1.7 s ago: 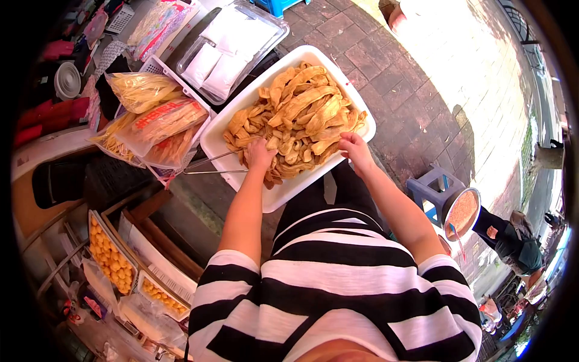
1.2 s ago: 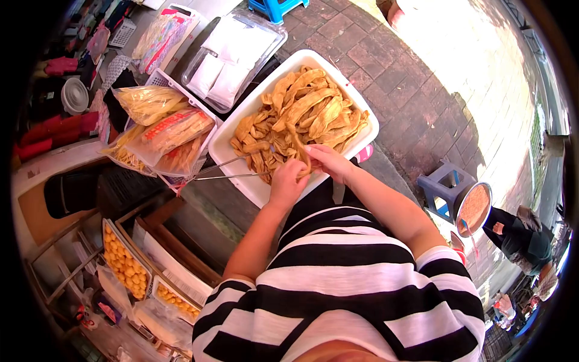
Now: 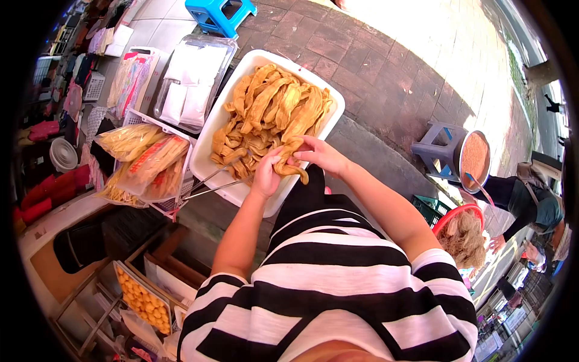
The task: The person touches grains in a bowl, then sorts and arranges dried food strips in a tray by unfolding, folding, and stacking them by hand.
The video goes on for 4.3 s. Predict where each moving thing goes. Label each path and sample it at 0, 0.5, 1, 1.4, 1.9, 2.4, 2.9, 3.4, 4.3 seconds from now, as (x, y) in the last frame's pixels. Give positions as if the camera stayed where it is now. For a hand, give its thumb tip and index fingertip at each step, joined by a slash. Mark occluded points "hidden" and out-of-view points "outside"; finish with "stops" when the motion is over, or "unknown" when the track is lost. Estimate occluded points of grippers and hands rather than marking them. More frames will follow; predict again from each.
dried tofu skin strip: (288, 156) (345, 206) (334, 216) (301, 166) (300, 118) stops
dried tofu skin strip: hidden hidden hidden hidden hidden (222, 138) (269, 151) (278, 157) (289, 114)
left hand: (277, 155)/(290, 147) (351, 235)/(345, 233) (333, 245)/(333, 239) (291, 188)/(297, 175) (248, 132)/(244, 126) (224, 144)/(216, 142) (264, 185)/(265, 173) (270, 185)/(265, 179) (234, 136)/(228, 138)
right hand: (298, 154)/(292, 142) (353, 194)/(349, 196) (355, 189)/(351, 195) (338, 170)/(330, 170) (323, 187)/(320, 187) (301, 186)/(300, 185) (264, 159)/(274, 149) (279, 151)/(281, 146) (298, 139)/(304, 133)

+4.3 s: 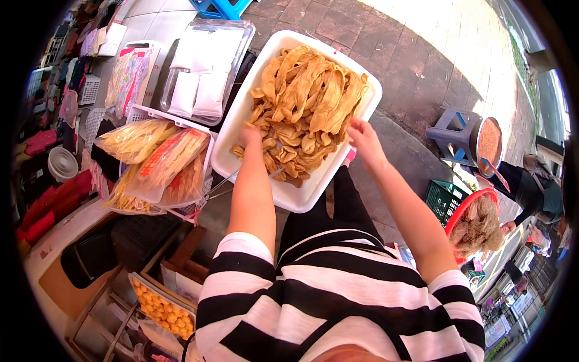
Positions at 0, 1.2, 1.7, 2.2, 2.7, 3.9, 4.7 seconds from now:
dried tofu skin strip: (242, 148) (325, 150) (302, 88) stops
dried tofu skin strip: hidden hidden hidden (309, 142) (333, 164) (361, 151) (351, 147)
left hand: (257, 126)/(250, 129) (316, 165)/(311, 151) (293, 112)/(286, 106) (313, 146)/(307, 146) (318, 156)/(324, 152) (358, 162)/(349, 145) (339, 179)/(342, 176)
right hand: (349, 127)/(351, 121) (344, 125)/(333, 130) (361, 144)/(356, 145) (353, 162)/(349, 162) (342, 170)/(340, 154) (368, 161)/(376, 155) (371, 122)/(367, 129)

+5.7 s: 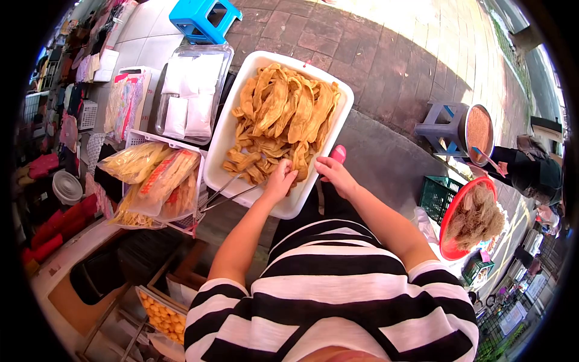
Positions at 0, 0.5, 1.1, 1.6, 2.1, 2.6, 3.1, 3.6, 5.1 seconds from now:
dried tofu skin strip: (299, 163) (324, 161) (312, 120) (309, 117) (309, 117) (309, 117) (309, 117) hidden hidden
dried tofu skin strip: hidden hidden hidden hidden (270, 166) (294, 165) (305, 155) (299, 140) (292, 114)
left hand: (296, 171)/(294, 168) (315, 184)/(315, 178) (290, 142)/(288, 134) (274, 168)/(265, 162) (264, 163)/(268, 165) (283, 171)/(292, 172) (287, 167)/(287, 156) (289, 163)/(290, 153) (276, 158)/(278, 162)
right hand: (317, 164)/(316, 164) (329, 142)/(327, 138) (327, 100)/(327, 99) (327, 131)/(327, 126) (316, 173)/(314, 168) (307, 160)/(302, 148) (322, 147)/(321, 134) (311, 115)/(313, 103) (298, 175)/(299, 171)

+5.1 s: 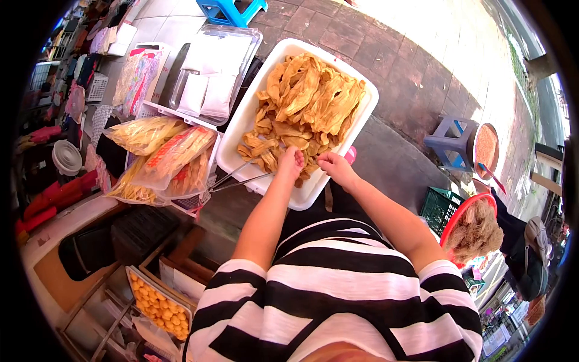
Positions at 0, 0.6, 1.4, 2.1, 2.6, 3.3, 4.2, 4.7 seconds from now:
dried tofu skin strip: (302, 164) (313, 171) (315, 89) (313, 90) (313, 90) (313, 90) hidden hidden
dried tofu skin strip: hidden hidden hidden (308, 151) (332, 146) (346, 141) (287, 81) (290, 82)
left hand: (296, 146)/(297, 150) (294, 165)/(292, 148) (302, 111)/(296, 115) (310, 158)/(299, 159) (322, 169)/(317, 162) (339, 166)/(330, 162) (276, 93)/(276, 96) (291, 142)/(280, 138)
right hand: (320, 164)/(320, 161) (331, 171)/(323, 165) (336, 71)/(339, 61) (335, 157)/(337, 153) (342, 126)/(337, 136) (356, 111)/(347, 116) (359, 141)/(353, 141) (351, 166)/(347, 164)

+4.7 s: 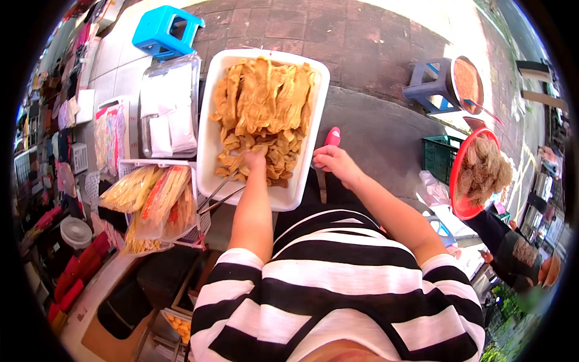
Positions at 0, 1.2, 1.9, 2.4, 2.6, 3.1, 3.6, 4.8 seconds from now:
dried tofu skin strip: (257, 151) (282, 160) (235, 105) (235, 94) (235, 94) hidden hidden hidden
dried tofu skin strip: hidden hidden hidden (265, 157) (280, 146) (287, 162) (301, 163) (256, 78)
left hand: (261, 148)/(250, 148) (253, 141)/(252, 137) (227, 128)/(230, 128) (286, 151)/(276, 146) (282, 152)/(277, 154) (310, 199)/(314, 192) (314, 216)/(311, 210) (272, 104)/(255, 84)
right hand: (317, 157)/(313, 155) (298, 183)/(304, 187) (310, 123)/(308, 117) (333, 165)/(331, 162) (320, 159)/(318, 157) (294, 175)/(292, 165) (305, 156)/(307, 157) (334, 135)/(330, 133)

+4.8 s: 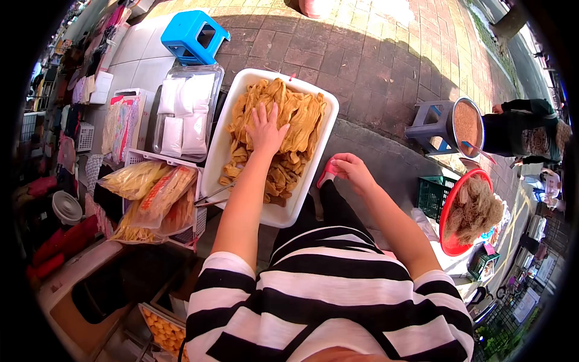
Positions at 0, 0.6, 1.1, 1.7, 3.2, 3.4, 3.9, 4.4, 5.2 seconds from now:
dried tofu skin strip: hidden hidden hidden (286, 168) (268, 111) stops
dried tofu skin strip: hidden hidden hidden hidden hidden hidden (280, 177) (289, 180) (305, 168)
left hand: (285, 125)/(273, 104) (289, 175)/(280, 167) (300, 176)/(289, 166) (284, 174)/(280, 176) (258, 145)/(253, 135) (262, 162)/(259, 156) (278, 175)/(278, 172) (287, 184)/(286, 176) (304, 191)/(306, 179)
right hand: (337, 160)/(333, 159) (336, 177)/(333, 175) (327, 184)/(324, 181) (334, 187)/(332, 184) (283, 90)/(284, 79) (294, 99)/(295, 85) (337, 176)/(336, 170) (288, 180)/(287, 170) (316, 137)/(317, 141)

